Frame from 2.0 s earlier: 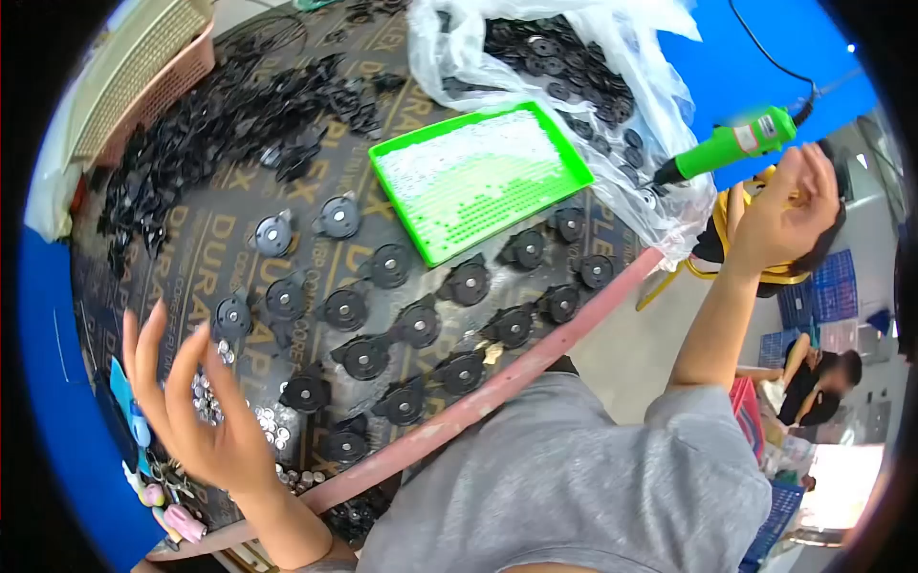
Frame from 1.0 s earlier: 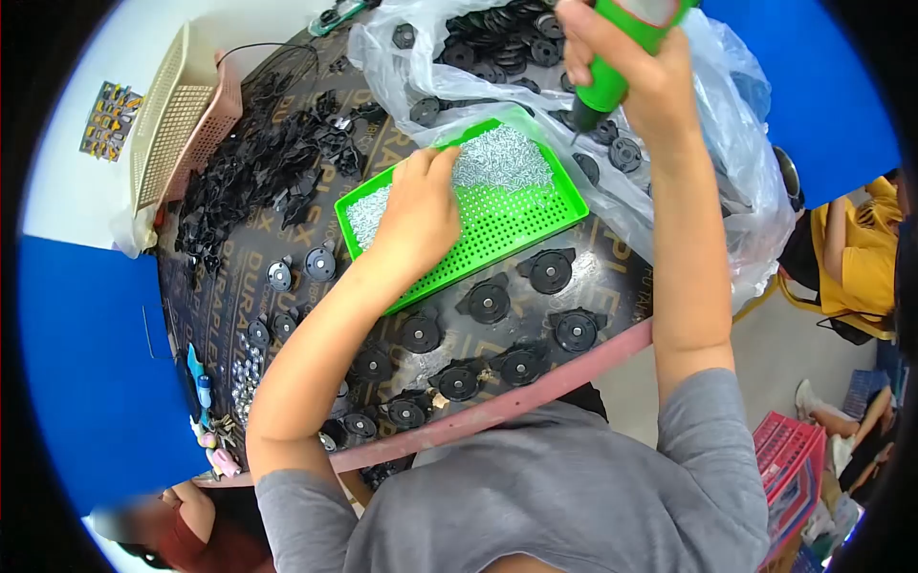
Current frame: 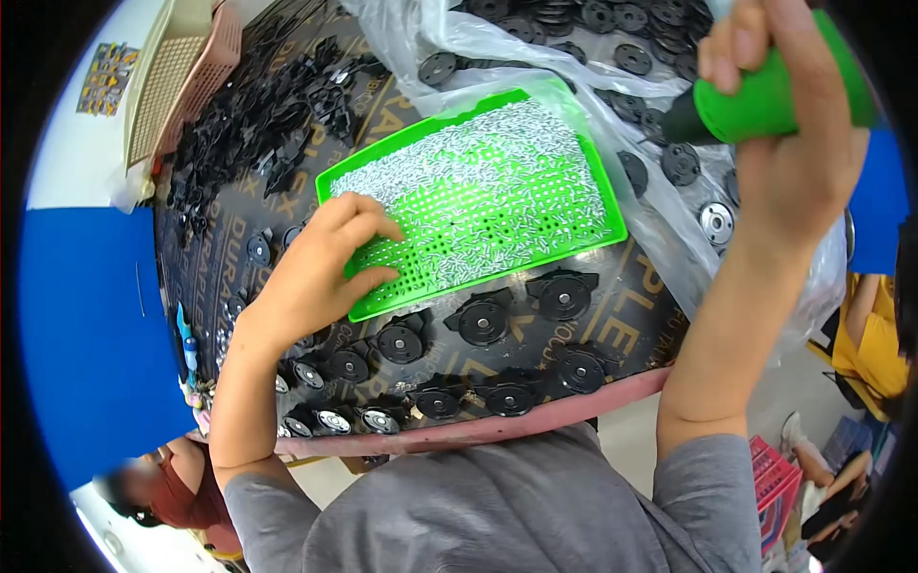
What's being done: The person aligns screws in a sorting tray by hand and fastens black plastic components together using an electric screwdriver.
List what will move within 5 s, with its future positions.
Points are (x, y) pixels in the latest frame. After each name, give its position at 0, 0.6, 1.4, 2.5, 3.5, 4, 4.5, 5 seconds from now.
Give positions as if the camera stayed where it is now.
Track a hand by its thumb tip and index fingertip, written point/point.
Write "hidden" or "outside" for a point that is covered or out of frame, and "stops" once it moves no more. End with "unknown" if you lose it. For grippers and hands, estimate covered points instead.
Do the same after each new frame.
green electric screwdriver: (775, 95) (739, 86) (747, 84) (738, 80) (737, 72) (735, 69) (734, 84) (731, 73)
pile of small silver screws: (466, 165) (444, 158) (455, 164) (469, 167) (508, 141) (455, 157) stops
left hand: (386, 275)/(403, 239) (580, 229)/(587, 213) (350, 321)/(381, 297) (417, 284)/(478, 260) (488, 205)/(524, 154) (489, 299)/(536, 246) (483, 313)/(519, 257) (482, 299)/(498, 212)

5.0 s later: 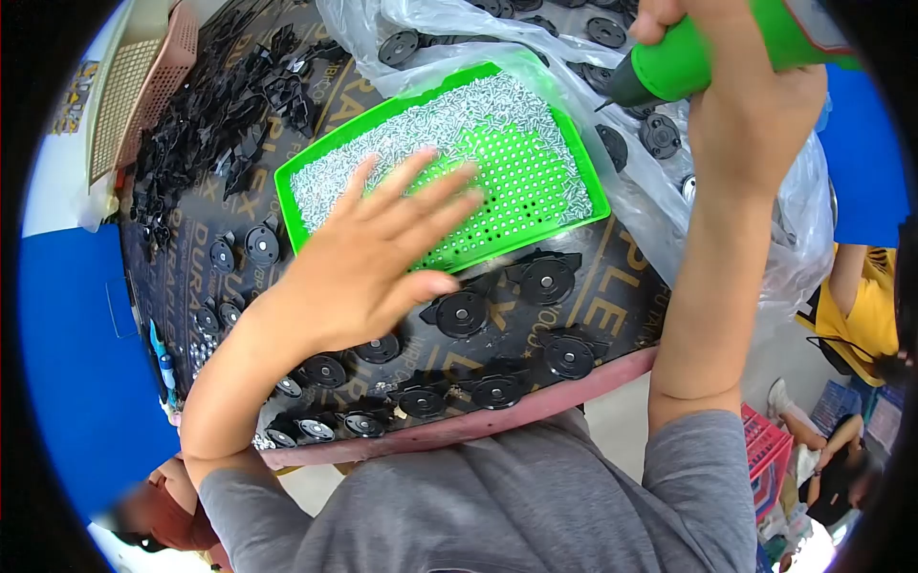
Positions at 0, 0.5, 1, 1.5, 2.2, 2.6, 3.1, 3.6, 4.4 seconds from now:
green electric screwdriver: (724, 40) (743, 37) (742, 47) (745, 35) (750, 19) (747, 21) (823, 67) (805, 388) (761, 218)
black round plastic component: (495, 390) (495, 390) (495, 390) (495, 390) (495, 390) (495, 390) (495, 390) (495, 390) (555, 388)
pile of small silver screws: (423, 136) (393, 148) (414, 136) (427, 137) (422, 138) (415, 139) (406, 141) stops
left hand: (460, 289)/(471, 194) (545, 185)/(560, 146) (537, 207)/(564, 170) (542, 260)/(578, 212) (535, 275)/(574, 209) (514, 246)/(544, 197) (489, 261)/(513, 194) (467, 434)/(451, 391) (547, 404)/(541, 363)

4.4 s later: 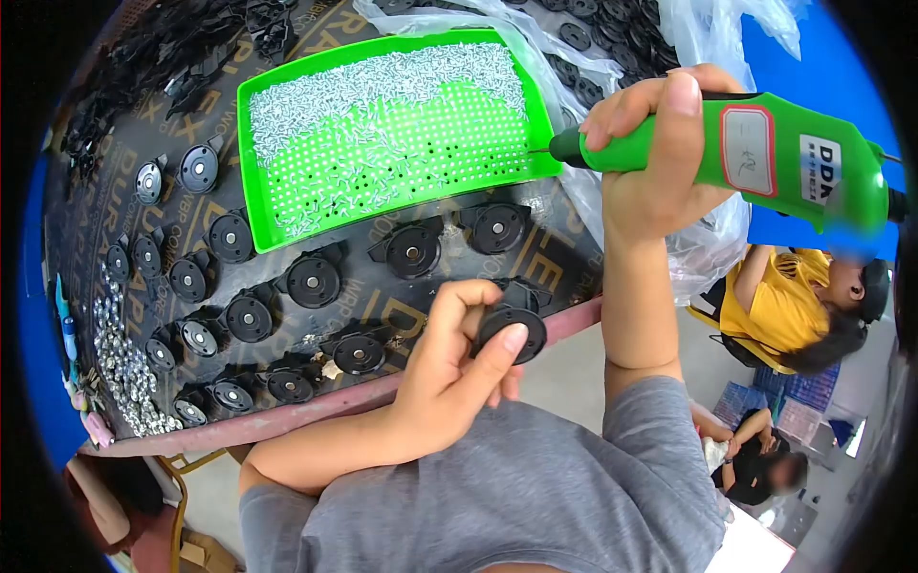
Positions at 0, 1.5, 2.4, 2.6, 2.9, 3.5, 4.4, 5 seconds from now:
green electric screwdriver: (724, 146) (638, 419) (728, 216) (704, 168) (703, 161) (633, 421) (727, 213) (703, 154)
black round plastic component: (511, 329) (482, 317) (489, 325) (482, 322) (477, 326) (469, 320) (482, 334) (474, 330)
left hand: (514, 337)/(501, 300) (481, 321)/(483, 299) (488, 343)/(485, 304) (491, 338)/(487, 288) (489, 339)/(474, 298) (480, 326)/(469, 287) (488, 339)/(502, 301) (486, 334)/(475, 286)
right hand: (680, 84)/(689, 70) (681, 541)/(734, 453) (798, 211)/(765, 128) (692, 109)/(694, 92) (694, 101)/(687, 84) (662, 554)/(723, 464) (779, 180)/(731, 119) (682, 88)/(681, 79)

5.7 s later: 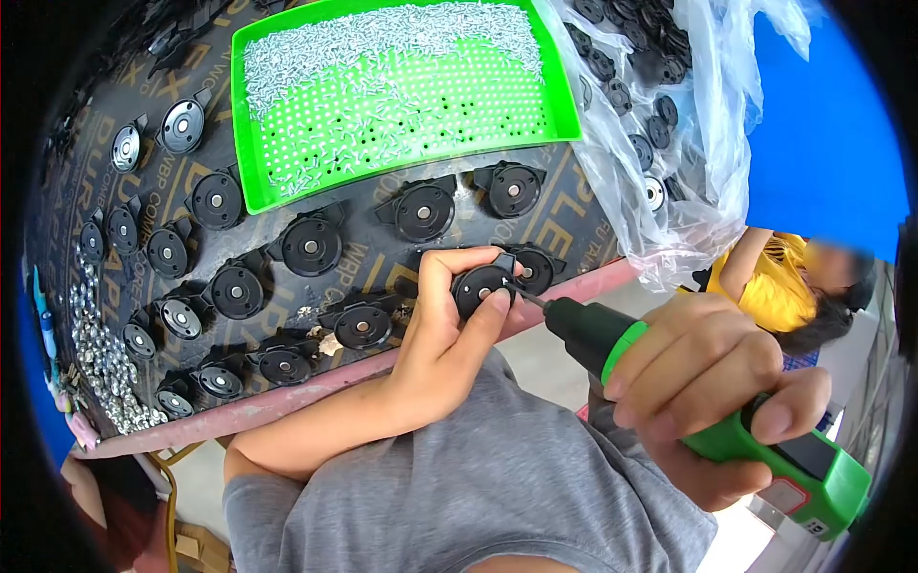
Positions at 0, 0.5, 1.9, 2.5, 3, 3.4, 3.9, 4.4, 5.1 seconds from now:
green electric screwdriver: (706, 410) (698, 419) (766, 140) (757, 373) (725, 393) (743, 379) (749, 137) (784, 270) (718, 376)
black round plastic component: (531, 269) (531, 269) (517, 271) (501, 260) (499, 258) (510, 266) (515, 273) (506, 264) (501, 262)
left hand: (502, 299)/(491, 256) (495, 301)/(489, 262) (531, 281)/(511, 229) (509, 266)/(493, 232) (512, 268)/(489, 232) (520, 275)/(500, 241) (530, 286)/(507, 233) (523, 273)/(502, 235) (517, 271)/(494, 236)
right hand: (732, 510)/(780, 425) (706, 513)/(744, 426) (734, 69)/(722, 62) (815, 498)/(858, 406) (761, 509)/(812, 403) (744, 517)/(805, 425) (722, 73)/(719, 60) (869, 356)/(874, 256) (744, 493)/(786, 383)

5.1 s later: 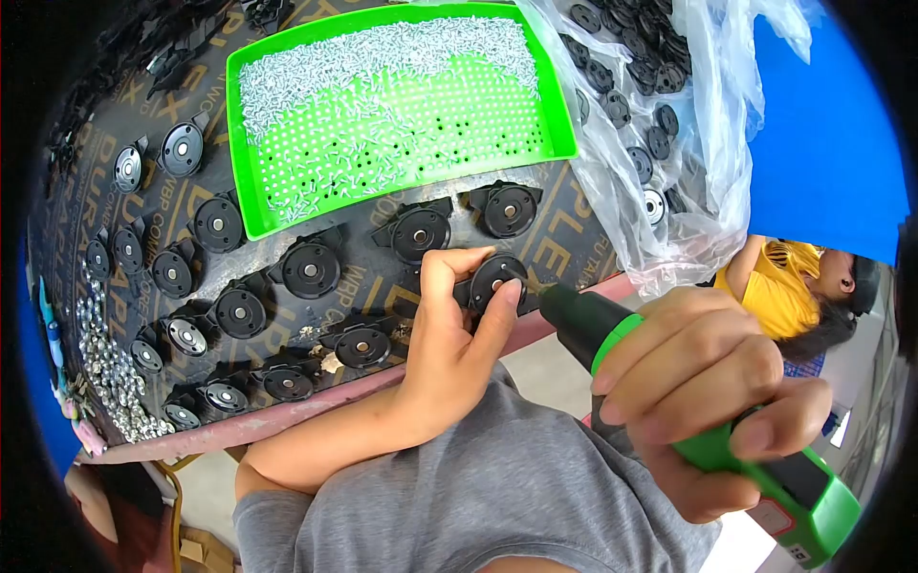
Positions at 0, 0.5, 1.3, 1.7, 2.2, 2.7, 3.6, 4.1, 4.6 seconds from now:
green electric screwdriver: (696, 415) (771, 304) (776, 264) (716, 411) (714, 385) (711, 385) (790, 359) (804, 245) (764, 165)
black round plastic component: (496, 284) (502, 284) (483, 281) (485, 279) (485, 280) (486, 281) (552, 271) (585, 266) (585, 266)
black round plastic component: (508, 209) (508, 209) (508, 209) (508, 209) (508, 209) (508, 209) (508, 209) (521, 216) (512, 285)
left hand: (512, 293)/(489, 258) (513, 293)/(491, 253) (496, 281)/(485, 242) (496, 283)/(488, 242) (498, 282)/(488, 241) (499, 286)/(490, 245) (584, 307)/(604, 252) (517, 236)/(522, 192) (535, 282)/(506, 256)
right hand: (716, 528)/(762, 427) (800, 461)/(831, 360) (862, 333)/(874, 231) (753, 518)/(805, 427) (755, 486)/(787, 389) (759, 485)/(786, 385) (819, 375)/(836, 319) (806, 184)/(809, 162) (715, 94)/(720, 83)

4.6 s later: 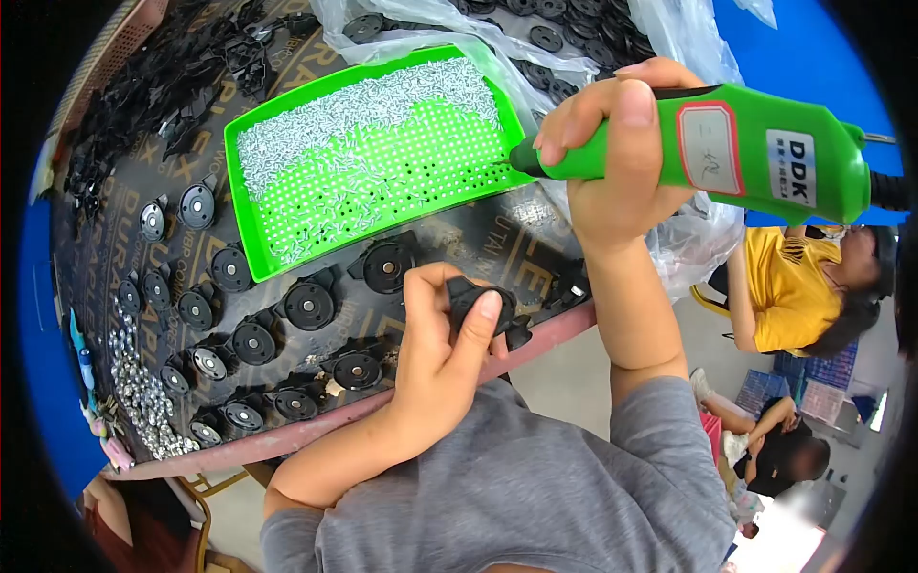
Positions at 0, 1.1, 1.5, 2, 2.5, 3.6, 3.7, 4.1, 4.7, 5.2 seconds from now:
green electric screwdriver: (688, 143) (599, 386) (622, 395) (611, 122) (663, 214) (569, 392) (613, 390) (613, 125) (608, 122) (625, 383)
black round plastic component: (482, 308) (466, 298) (478, 305) (476, 299) (472, 302) (482, 310) (480, 306) (496, 306) (465, 299) (466, 300)
left hand: (494, 303)/(469, 282) (468, 299)/(468, 282) (478, 308)/(472, 282) (478, 297)/(484, 270) (469, 294)/(476, 282) (478, 314)/(473, 293) (482, 314)/(477, 294) (493, 315)/(500, 283) (462, 296)/(466, 277) (467, 304)/(470, 278)
right hand: (609, 85)/(622, 72) (643, 489)/(660, 388) (624, 536)/(639, 464) (618, 71)/(583, 44) (811, 223)/(734, 102) (604, 555)/(643, 450) (645, 571)/(667, 489) (636, 69)/(596, 35) (596, 66)/(582, 41) (705, 550)/(752, 429)

